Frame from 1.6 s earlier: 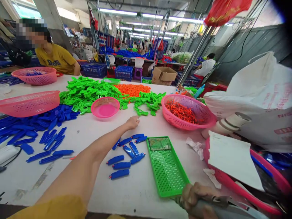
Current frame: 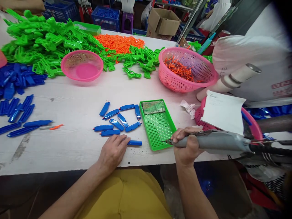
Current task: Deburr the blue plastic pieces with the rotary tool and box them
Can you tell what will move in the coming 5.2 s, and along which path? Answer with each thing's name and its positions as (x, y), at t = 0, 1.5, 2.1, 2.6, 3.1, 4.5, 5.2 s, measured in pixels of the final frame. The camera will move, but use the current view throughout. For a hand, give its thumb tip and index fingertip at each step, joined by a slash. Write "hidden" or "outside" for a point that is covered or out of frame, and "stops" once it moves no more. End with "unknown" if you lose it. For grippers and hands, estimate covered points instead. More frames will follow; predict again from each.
gray rotary tool: (212, 141) (222, 153) (182, 156) (173, 149) (167, 155) (212, 142) (167, 151)
left hand: (125, 144)/(130, 139) (130, 149)/(131, 146) (132, 150)/(131, 148) (133, 150)/(131, 148) (132, 151)/(131, 149) (129, 150)/(131, 144) (130, 151)/(131, 148)
right hand: (190, 135)/(188, 134) (199, 142)/(192, 139) (161, 148)/(158, 143) (156, 143)/(153, 139) (144, 147)/(145, 144) (192, 135)/(187, 133) (150, 148)/(146, 141)

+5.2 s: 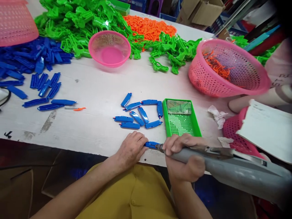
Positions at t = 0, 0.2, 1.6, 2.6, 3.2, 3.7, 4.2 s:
gray rotary tool: (226, 167) (218, 158) (270, 162) outside (225, 151) (217, 149) (265, 158)
blue plastic piece: (153, 145) (151, 145) (142, 155) stops
blue plastic piece: (130, 126) (130, 126) (131, 125) (149, 139) (152, 140) stops
left hand: (147, 146)/(147, 144) (146, 147)/(147, 144) (128, 130)/(133, 127) (146, 141)/(150, 137) (147, 142)/(151, 138) (148, 142)/(150, 139) (147, 141)/(152, 135)
right hand: (195, 155)/(187, 146) (186, 149)/(180, 141) (241, 147)/(232, 143) (254, 158)/(235, 150) (191, 139)/(187, 134) (191, 139)/(186, 137) (236, 143)/(229, 140)

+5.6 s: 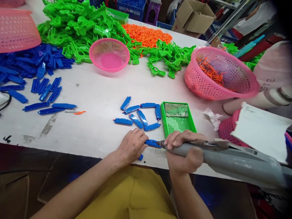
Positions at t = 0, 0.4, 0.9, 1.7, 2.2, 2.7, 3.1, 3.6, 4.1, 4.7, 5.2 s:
gray rotary tool: (226, 161) (206, 149) (200, 148) (254, 157) (253, 155) (250, 153) (271, 170) (230, 155) (225, 158) (264, 158) (249, 148)
blue plastic piece: (152, 144) (152, 143) (151, 143) (145, 152) stops
blue plastic piece: (152, 127) (152, 127) (152, 127) (154, 126) (155, 137) (153, 139) (155, 140) (154, 140) (155, 139) stops
left hand: (146, 144)/(147, 141) (146, 144)/(146, 142) (146, 144)/(146, 142) (147, 130)/(150, 126) (145, 136)/(155, 134) (146, 140)/(149, 136) (147, 140)/(150, 137) (147, 141)/(149, 139) (148, 141)/(149, 140) (147, 140)/(150, 137) (147, 139)/(150, 137)
right hand: (195, 147)/(187, 141) (182, 140)/(177, 136) (173, 139)/(171, 138) (232, 144)/(224, 142) (226, 140)/(221, 140) (224, 139)/(218, 140) (235, 151)/(221, 144) (200, 142)/(195, 139) (193, 143)/(189, 144) (242, 146)/(227, 143) (227, 136)/(219, 134)

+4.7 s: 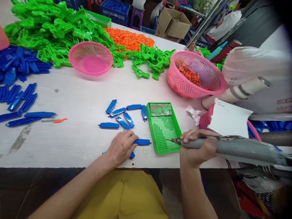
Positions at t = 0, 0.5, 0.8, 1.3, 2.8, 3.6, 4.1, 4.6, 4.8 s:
gray rotary tool: (228, 147) (218, 140) (216, 140) (228, 149) (200, 156) (218, 138) (216, 138) (229, 144) (217, 143)
blue plastic piece: (141, 142) (142, 141) (141, 141) (140, 141) (136, 146) stops
blue plastic piece: (123, 123) (123, 123) (123, 123) (123, 123) (123, 123) (142, 136) stops
left hand: (135, 142)/(138, 139) (135, 142)/(138, 139) (134, 142)/(137, 138) (134, 142)/(136, 140) (129, 144)/(131, 143) (138, 135)/(140, 136) (133, 137)/(137, 134) stops
right hand: (212, 139)/(202, 137) (201, 131)/(196, 130) (197, 130)/(192, 133) (207, 139)/(196, 136) (179, 148)/(171, 142) (201, 129)/(195, 129) (196, 128)/(192, 132) (205, 132)/(197, 131) (191, 133)/(185, 131)

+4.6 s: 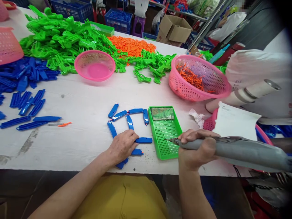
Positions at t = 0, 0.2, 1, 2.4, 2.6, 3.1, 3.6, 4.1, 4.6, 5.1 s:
gray rotary tool: (233, 151) (219, 150) (186, 141) (226, 144) (228, 147) (185, 139) (180, 136) (180, 137) (177, 137) (214, 130)
blue plastic piece: (143, 140) (144, 140) (143, 141) (144, 140) (144, 140) (143, 141) (143, 141) (143, 141) (143, 142) (141, 151)
left hand: (135, 142)/(138, 139) (136, 142)/(138, 140) (136, 143)/(136, 142) (136, 142)/(137, 140) (136, 143)/(137, 140) (137, 144)/(137, 143) (137, 144)/(137, 143) (138, 145)/(138, 142) (137, 145)/(136, 144) (125, 125)/(133, 127)
right hand: (207, 138)/(199, 136) (192, 139)/(186, 136) (163, 132)/(164, 134) (206, 133)/(199, 132) (203, 135)/(193, 134) (165, 132)/(161, 131) (161, 130)/(159, 130) (162, 132)/(159, 130) (154, 133)/(153, 132) (198, 122)/(191, 122)

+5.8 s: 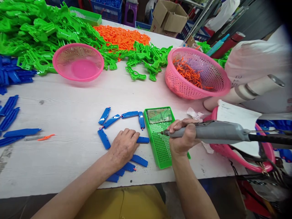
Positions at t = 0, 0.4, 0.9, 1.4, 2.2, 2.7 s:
gray rotary tool: (209, 132) (226, 141) (199, 139) (185, 139) (202, 129) (199, 130)
left hand: (137, 142)/(139, 137) (134, 141)/(136, 138) stops
right hand: (189, 124)/(185, 124) (200, 128)/(191, 128) (173, 131)/(169, 129) (159, 131)/(160, 133) (184, 121)/(179, 122) (179, 123)/(177, 124)

